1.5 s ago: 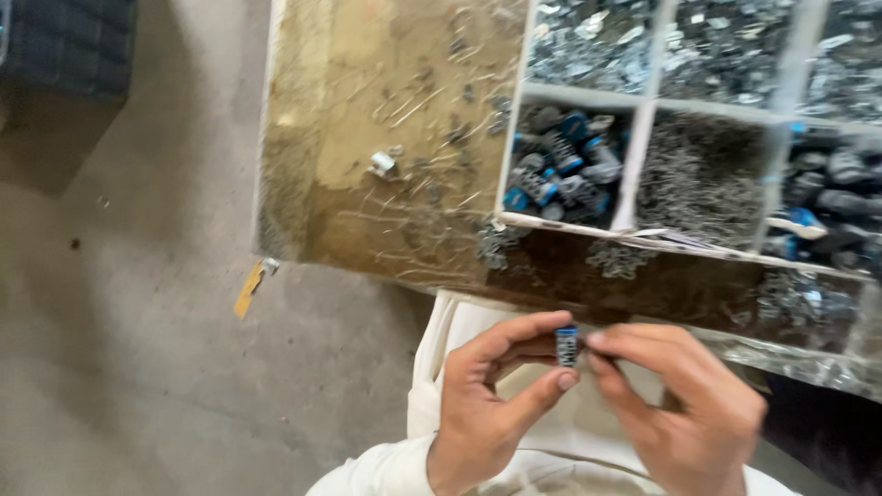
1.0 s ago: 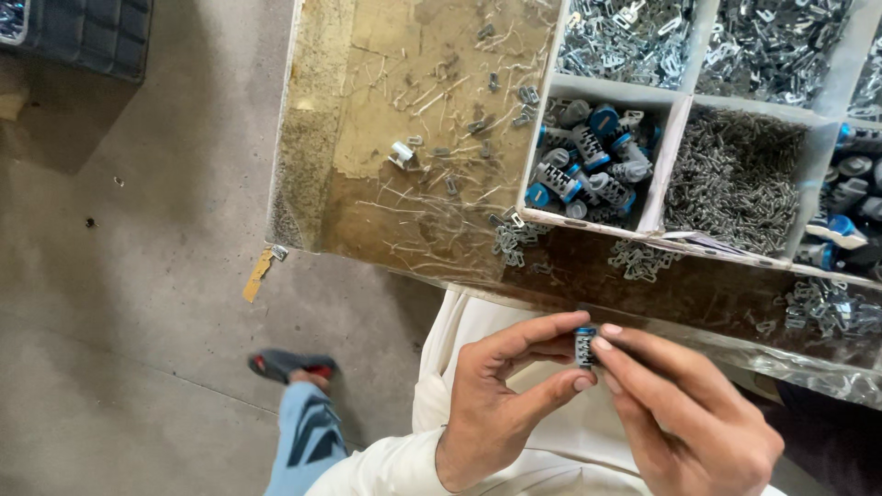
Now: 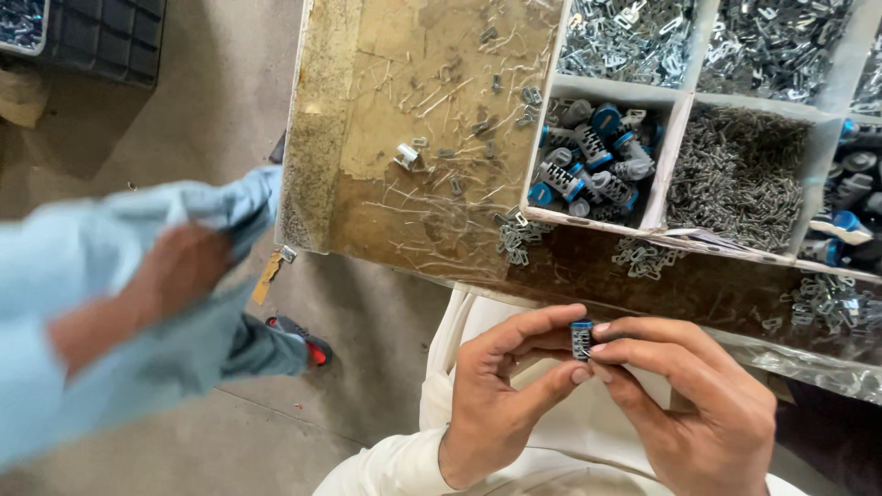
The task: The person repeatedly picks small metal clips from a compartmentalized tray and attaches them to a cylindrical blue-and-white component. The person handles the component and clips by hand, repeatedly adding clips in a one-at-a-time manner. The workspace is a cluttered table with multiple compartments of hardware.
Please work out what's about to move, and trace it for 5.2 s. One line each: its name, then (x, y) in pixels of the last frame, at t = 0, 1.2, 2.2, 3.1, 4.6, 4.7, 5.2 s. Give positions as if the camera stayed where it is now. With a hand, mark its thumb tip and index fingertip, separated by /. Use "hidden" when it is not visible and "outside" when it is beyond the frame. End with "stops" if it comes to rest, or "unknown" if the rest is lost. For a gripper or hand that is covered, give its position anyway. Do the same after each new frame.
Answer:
grey lock cylinder with blue cap: (582, 340) (639, 369) (628, 370) hidden hidden hidden hidden
grey lock cylinder with blue cap: hidden hidden hidden (695, 176) (806, 121) (797, 126) (792, 134)
black-headed keys on a ring: (857, 233) (857, 233) (685, 373) hidden hidden hidden hidden
left hand: (587, 375)/(577, 312) (634, 402)/(627, 342) (623, 389)/(621, 360) (668, 210)/(680, 163) (768, 168)/(840, 80) (759, 174)/(832, 88) (758, 184)/(827, 93)
right hand: (604, 363)/(611, 342) (641, 376)/(653, 337) (686, 366)/(694, 345) (756, 355)/(776, 300) (787, 208)/(811, 168) (782, 210)/(806, 178) (783, 219)/(803, 202)

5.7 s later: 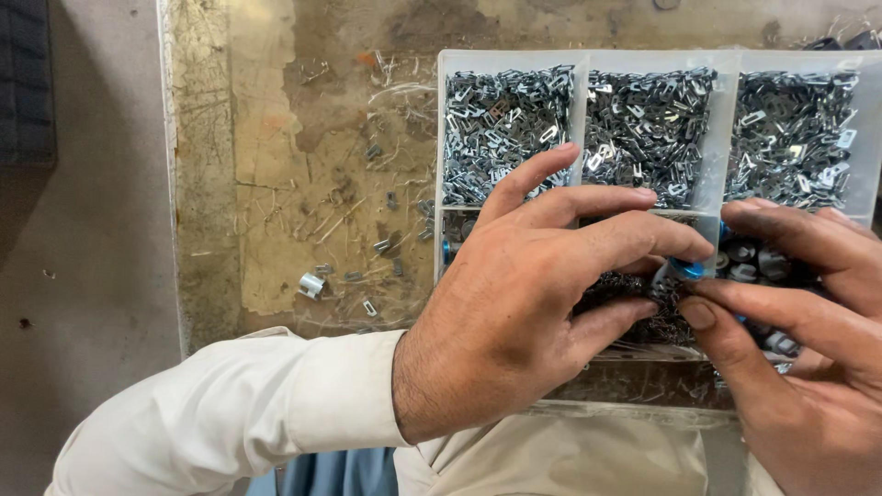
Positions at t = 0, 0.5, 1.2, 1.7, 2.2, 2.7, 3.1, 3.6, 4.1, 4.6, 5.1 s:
grey lock cylinder with blue cap: (675, 278) (677, 286) (673, 278) (669, 278) (670, 294) (662, 268) (674, 279) (674, 291) (678, 300) (673, 293) (670, 295)
left hand: (647, 321)/(701, 254) (655, 322)/(711, 261) (653, 325)/(695, 247) (648, 324)/(702, 252) (646, 335)/(694, 265) (643, 307)/(690, 237) (653, 326)/(699, 248) (655, 340)/(700, 259) (661, 353)/(703, 271) (653, 333)/(701, 259) (647, 335)/(697, 263)
right hand: (685, 301)/(705, 282) (687, 305)/(713, 289) (687, 309)/(704, 292) (680, 314)/(701, 290) (704, 310)/(717, 308) (670, 316)/(689, 280) (677, 316)/(703, 290) (712, 307)/(716, 301) (711, 313)/(720, 298) (707, 312)/(720, 311) (685, 315)/(708, 311)

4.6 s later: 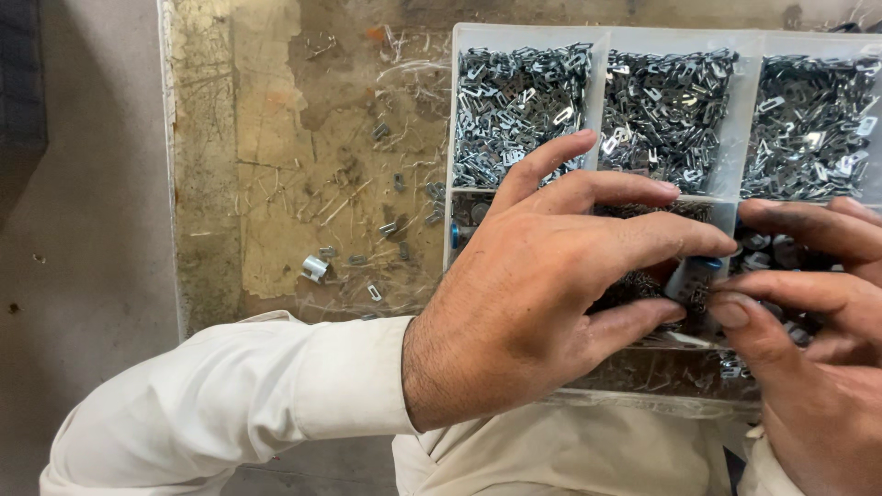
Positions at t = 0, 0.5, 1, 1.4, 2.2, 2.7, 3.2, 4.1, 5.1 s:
grey lock cylinder with blue cap: (695, 281) (692, 284) (717, 265) outside (608, 471) (629, 484) (633, 475) (550, 414) (613, 451)
black-headed keys on a ring: hidden hidden hidden hidden outside outside (848, 308) (830, 304) (830, 304)
left hand: (671, 323)/(726, 246) (665, 325)/(722, 250) (680, 302)/(746, 229) outside outside/(603, 437) outside/(627, 451) outside/(630, 443) (563, 453)/(548, 381) (611, 486)/(616, 415)
right hand: (720, 305)/(733, 304) (698, 307)/(722, 304) (724, 286)/(744, 274) outside outside outside (851, 325)/outside (611, 404)/(624, 374) (626, 449)/(642, 435)

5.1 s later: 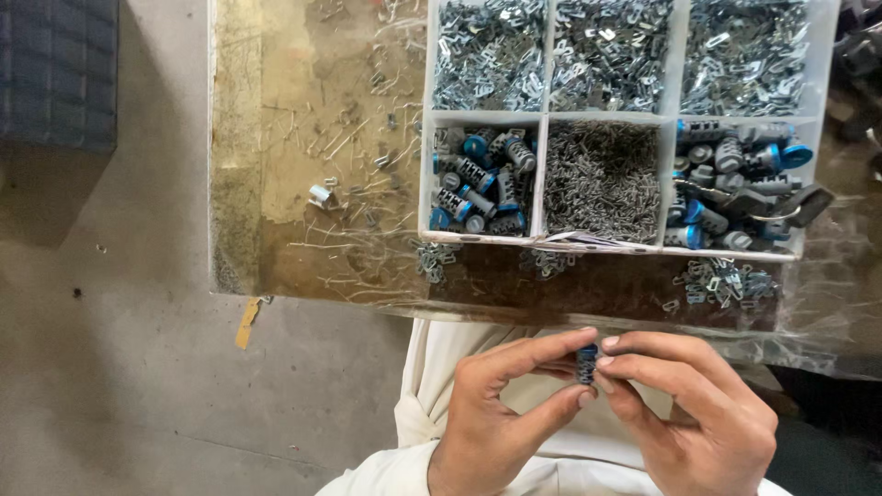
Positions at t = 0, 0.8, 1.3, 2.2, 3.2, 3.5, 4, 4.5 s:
grey lock cylinder with blue cap: (586, 365) (594, 367) (584, 359) (589, 363) (549, 342) (560, 348) (565, 355) (554, 354)
left hand: (586, 398)/(587, 331) (595, 400)/(596, 339) (591, 392)/(585, 330) (590, 395)/(591, 333) (556, 375)/(547, 317) (570, 382)/(560, 319) (571, 387)/(566, 323) (554, 386)/(553, 322)
right hand: (603, 373)/(614, 354) (668, 337)/(685, 308) (639, 367)/(650, 349) (610, 363)/(617, 343) (598, 328)/(605, 291) (589, 358)/(594, 335) (590, 373)/(598, 354) (588, 362)/(587, 342)

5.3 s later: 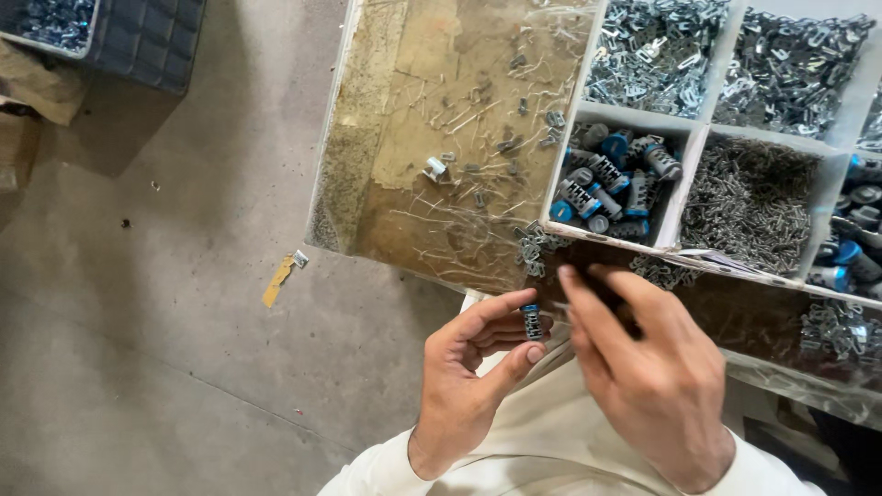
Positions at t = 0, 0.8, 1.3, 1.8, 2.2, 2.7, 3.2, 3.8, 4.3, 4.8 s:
grey lock cylinder with blue cap: (532, 321) (608, 355) (633, 368) (623, 360) (619, 355) (629, 354) (643, 370) (650, 374) (620, 359) (643, 371)
left hand: (541, 351)/(531, 293) (615, 389)/(608, 327) (633, 401)/(636, 331) (628, 396)/(625, 331) (622, 390)/(617, 327) (633, 391)/(627, 326) (649, 406)/(645, 338) (651, 411)/(653, 341) (628, 393)/(619, 330) (649, 405)/(643, 338)
right hand: (574, 316)/(566, 273) (635, 377)/(645, 351) (645, 385)/(660, 364) (685, 345)/(690, 319) (676, 347)/(682, 316) (686, 355)/(697, 334) (661, 390)/(681, 370) (668, 391)/(675, 374) (673, 348)/(692, 334) (685, 394)/(698, 379)

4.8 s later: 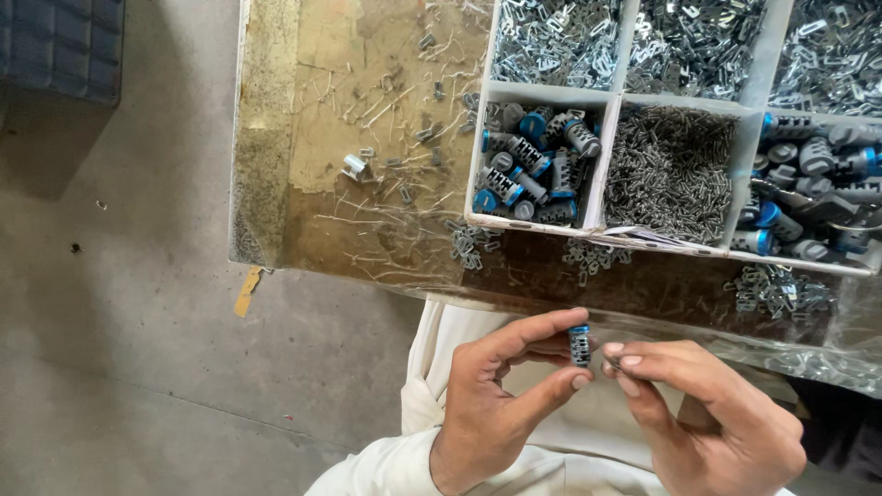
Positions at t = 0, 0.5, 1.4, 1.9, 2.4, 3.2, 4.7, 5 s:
grey lock cylinder with blue cap: (580, 346) (595, 350) (600, 369) (603, 363) (599, 355) hidden hidden hidden
black-headed keys on a ring: (830, 211) (830, 211) outside (677, 370) (639, 373) hidden hidden hidden
left hand: (587, 380)/(578, 312) (585, 380)/(591, 316) (593, 386)/(593, 352) (602, 384)/(607, 347) (604, 371)/(595, 316) (520, 154)/(526, 130) (682, 165)/(739, 78) (695, 163)/(749, 71)
right hand: (623, 363)/(633, 347) (613, 353)/(623, 322) (851, 308)/(864, 274) (675, 361)/(677, 343) (616, 395)/(622, 349) (676, 343)/(684, 290) (722, 198)/(744, 163) (718, 206)/(737, 177)

